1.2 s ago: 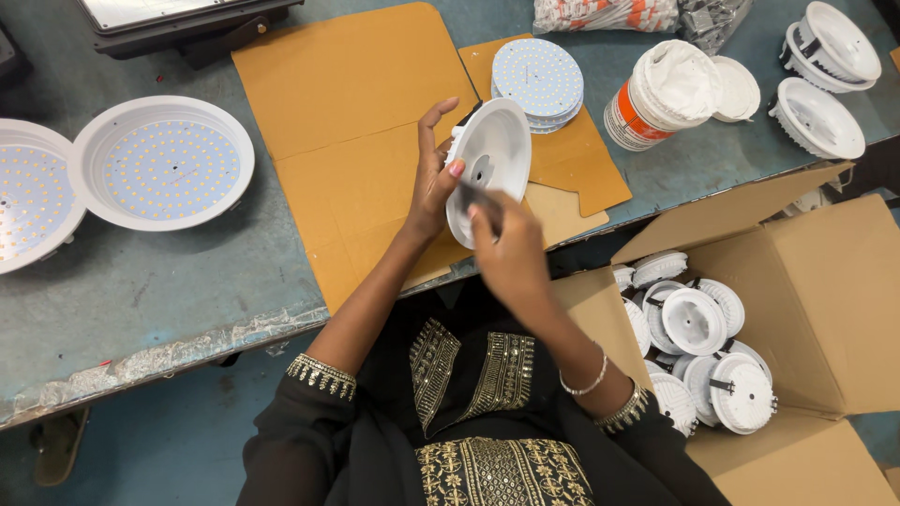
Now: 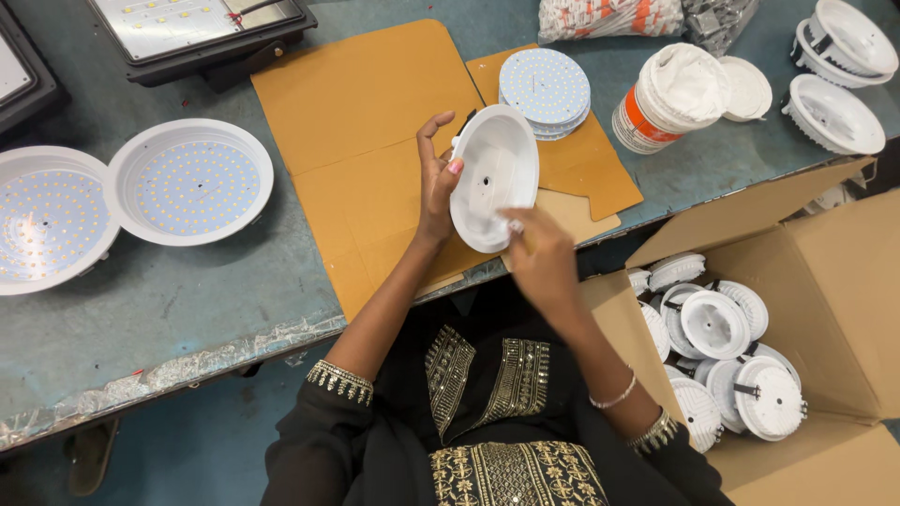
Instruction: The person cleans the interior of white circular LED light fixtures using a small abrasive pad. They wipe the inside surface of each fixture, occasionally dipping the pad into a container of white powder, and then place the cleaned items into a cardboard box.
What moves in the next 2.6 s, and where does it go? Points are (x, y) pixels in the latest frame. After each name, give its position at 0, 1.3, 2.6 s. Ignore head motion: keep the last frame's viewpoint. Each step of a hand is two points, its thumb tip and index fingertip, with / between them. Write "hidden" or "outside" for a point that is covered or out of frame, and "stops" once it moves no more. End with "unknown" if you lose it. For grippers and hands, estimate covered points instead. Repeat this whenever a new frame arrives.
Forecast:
small gray abrasive pad: (495, 222) (478, 191) (467, 204)
right hand: (515, 227)/(504, 207) (491, 204)/(489, 180) (493, 222)/(471, 196)

